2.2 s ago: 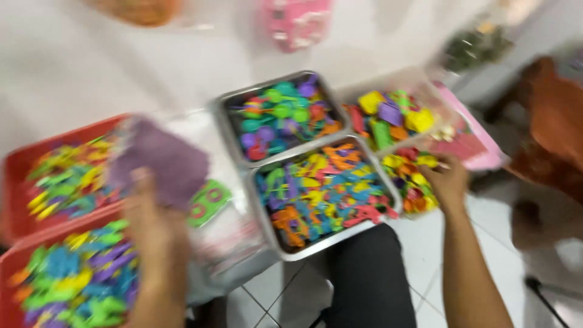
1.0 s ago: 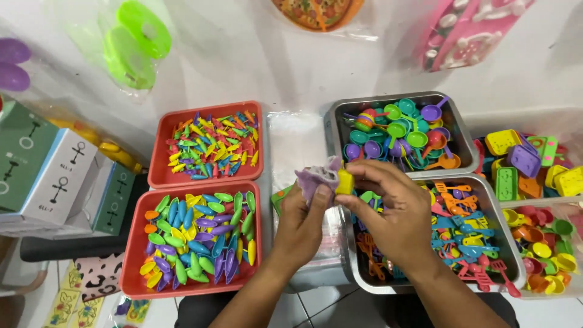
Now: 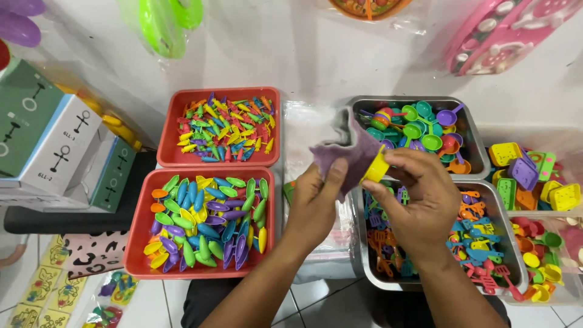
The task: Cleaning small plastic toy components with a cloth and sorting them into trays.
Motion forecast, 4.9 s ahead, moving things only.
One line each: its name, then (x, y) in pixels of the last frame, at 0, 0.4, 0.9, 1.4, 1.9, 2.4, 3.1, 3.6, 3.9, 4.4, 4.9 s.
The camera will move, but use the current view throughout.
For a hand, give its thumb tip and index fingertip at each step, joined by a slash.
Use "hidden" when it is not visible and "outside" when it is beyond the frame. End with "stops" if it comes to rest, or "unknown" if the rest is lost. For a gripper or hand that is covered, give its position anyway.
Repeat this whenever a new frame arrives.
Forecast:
purple and grey cloth: (346, 153) (348, 148) (349, 150) (354, 161) (349, 160) (353, 163) (350, 157) (355, 150) (353, 148) (349, 157) (347, 172)
small yellow toy pot: (377, 166) (352, 176) (363, 166) (381, 153) (363, 172) (377, 167) (382, 156) (380, 163) (374, 171) (374, 160) (371, 170)
left hand: (349, 174)/(360, 173) (338, 164)/(355, 186) (335, 163)/(346, 197) (341, 168)/(350, 204) (338, 164)/(352, 194) (338, 158)/(348, 194) (333, 163)/(341, 199) (340, 174)/(357, 198) (344, 176)/(362, 195) (336, 189)/(343, 204) (339, 186)/(345, 172)
right hand: (364, 186)/(385, 160) (351, 181)/(362, 156) (354, 179)/(364, 154) (365, 166)/(376, 141) (363, 173)/(369, 151) (370, 173)/(383, 147) (373, 166)/(395, 131) (360, 174)/(378, 141) (356, 183)/(372, 143) (374, 176)/(375, 138) (364, 184)/(366, 180)

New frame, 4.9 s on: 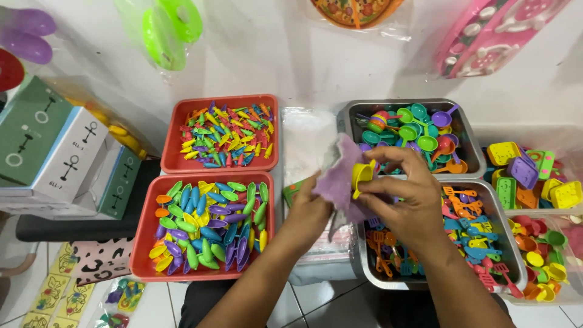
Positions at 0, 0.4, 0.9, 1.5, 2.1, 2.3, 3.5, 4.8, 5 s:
purple and grey cloth: (341, 178) (341, 191) (361, 189) (369, 180) (360, 177) (346, 186) (340, 165) (238, 142) (220, 145)
small yellow toy pot: (363, 176) hidden hidden hidden hidden hidden (351, 181) (319, 183) (319, 183)
left hand: (333, 191)/(339, 178) (333, 189)/(338, 200) (347, 193)/(357, 173) (357, 187)/(363, 170) (347, 186)/(346, 187) (337, 189)/(343, 175) (339, 162)/(339, 150) (204, 136)/(227, 126) (187, 127)/(214, 131)
right hand: (356, 189)/(358, 185) (344, 212)/(361, 190) (357, 188)/(372, 168) (372, 194)/(379, 162) (370, 203)/(375, 161) (369, 205)/(358, 165) (353, 186)/(349, 163) (325, 199)/(309, 174) (323, 202)/(305, 174)

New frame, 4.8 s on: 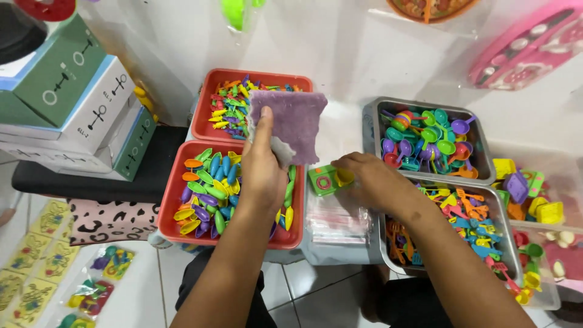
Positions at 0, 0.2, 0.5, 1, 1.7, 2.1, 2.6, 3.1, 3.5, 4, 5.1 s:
purple and grey cloth: (290, 123) (276, 122) (270, 124) (340, 146) (377, 186) (383, 182) (378, 184) (361, 161) (339, 143) (327, 140) (368, 145)
small yellow toy pot: (344, 176) (343, 177) (347, 171) (354, 160) (365, 141) stops
green toy stove: (328, 179) (328, 179) (325, 175) (335, 162) (350, 143) stops
left hand: (262, 111)/(279, 107) (251, 100)/(270, 108) (248, 109)/(264, 105) (335, 164)/(332, 144) (348, 194)/(361, 179) (385, 189)/(370, 175) (377, 171)/(374, 174) (356, 153)/(351, 145) (331, 129)/(326, 130) (317, 122)/(315, 124) (366, 158)/(380, 144)
right hand: (348, 192)/(336, 167) (344, 195)/(330, 166) (347, 188)/(335, 158) (378, 154)/(369, 125) (395, 183)/(397, 167) (403, 191)/(398, 149) (390, 185)/(400, 148) (396, 184)/(399, 196) (456, 137)/(457, 136) (457, 126)/(457, 124) (391, 168)/(383, 160)

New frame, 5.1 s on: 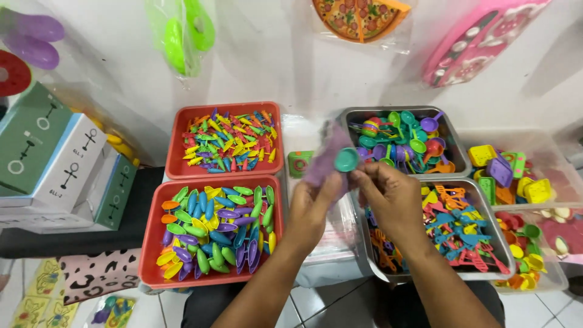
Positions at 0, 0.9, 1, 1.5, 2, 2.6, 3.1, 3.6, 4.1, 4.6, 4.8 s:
purple and grey cloth: (329, 159) (381, 231) (380, 219) (338, 180) (346, 181) (373, 218) (365, 211) (358, 181) (347, 179) (322, 155) (261, 149)
teal toy frying pan: (347, 160) (351, 167) (352, 168) (354, 172) (363, 175) hidden hidden hidden (363, 164) (382, 153) (337, 192)
left hand: (328, 173)/(342, 157) (364, 220)/(370, 208) (364, 210)/(371, 200) (332, 177)/(330, 190) (350, 181)/(361, 177) (364, 195)/(376, 197) (353, 198)/(368, 190) (343, 182)/(350, 185) (346, 183)/(351, 190) (324, 171)/(325, 174) (246, 148)/(268, 139)
right hand: (358, 176)/(350, 170) (391, 225)/(382, 224) (389, 220)/(379, 216) (350, 197)/(341, 198) (375, 193)/(363, 187) (385, 212)/(373, 214) (382, 203)/(372, 203) (381, 195)/(372, 194) (371, 193)/(363, 191) (380, 178)/(377, 177) (356, 198)/(352, 195)

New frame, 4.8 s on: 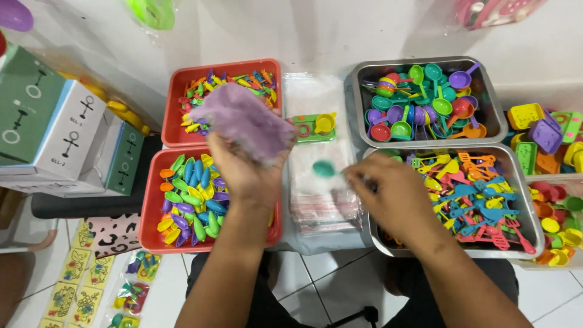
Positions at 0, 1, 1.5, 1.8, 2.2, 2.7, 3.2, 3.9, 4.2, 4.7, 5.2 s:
purple and grey cloth: (244, 121) (302, 125) (325, 132) (349, 138) (359, 145) (355, 159) (370, 154) (371, 165) (375, 175) (372, 170) (363, 170)
teal toy frying pan: (325, 169) (330, 156) stops
blue toy utensil set: hidden (482, 181) (464, 192) (468, 157) (373, 146) (382, 166) (385, 158) (392, 154) (399, 152) (394, 154) (393, 154)
left hand: (225, 120)/(253, 108) (322, 142)/(311, 122) (338, 154)/(334, 144) (356, 155)/(356, 152) (385, 160)/(385, 166) (385, 171)/(367, 183) (356, 176)/(354, 196) (359, 183)/(368, 172) (371, 176)/(367, 179) (370, 179)/(367, 165) (364, 172)/(359, 171)
right hand: (354, 174)/(350, 171) (470, 180)/(452, 166) (456, 188)/(460, 180) (457, 154)/(469, 147) (378, 159)/(387, 146) (377, 164)/(383, 146) (390, 155)/(394, 150) (387, 161)/(388, 146) (395, 158)/(399, 144) (389, 163)/(389, 146) (383, 171)/(376, 157)

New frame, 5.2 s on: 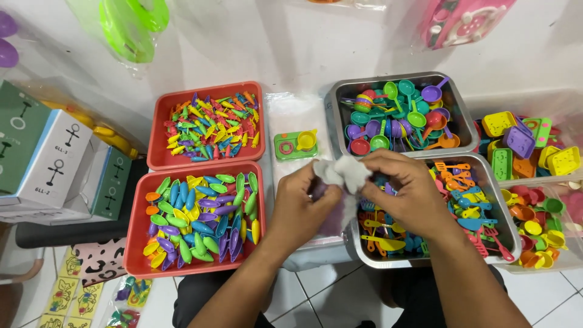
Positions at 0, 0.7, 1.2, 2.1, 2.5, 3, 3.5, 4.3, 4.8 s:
purple and grey cloth: (339, 185) (329, 173) (330, 169) (311, 170) (304, 167) (330, 185) (329, 188) (339, 201) (323, 189)
blue toy utensil set: (368, 168) (366, 169) (358, 155) (330, 159) (351, 158) (354, 172) (357, 176) (355, 178) (360, 191)
left hand: (340, 187)/(335, 187) (323, 168)/(334, 166) (302, 162)/(316, 154) (293, 158)/(305, 162) (288, 163)/(299, 162) (321, 190)/(315, 197) (336, 185)/(328, 188) (355, 196)/(347, 177) (319, 170)/(325, 179)
right hand: (359, 185)/(351, 172) (357, 187)/(358, 169) (365, 176)/(355, 167) (345, 170)/(339, 165) (360, 170)/(357, 156) (359, 178)/(362, 143) (356, 179)/(361, 145) (344, 179)/(347, 161) (361, 177)/(362, 177)

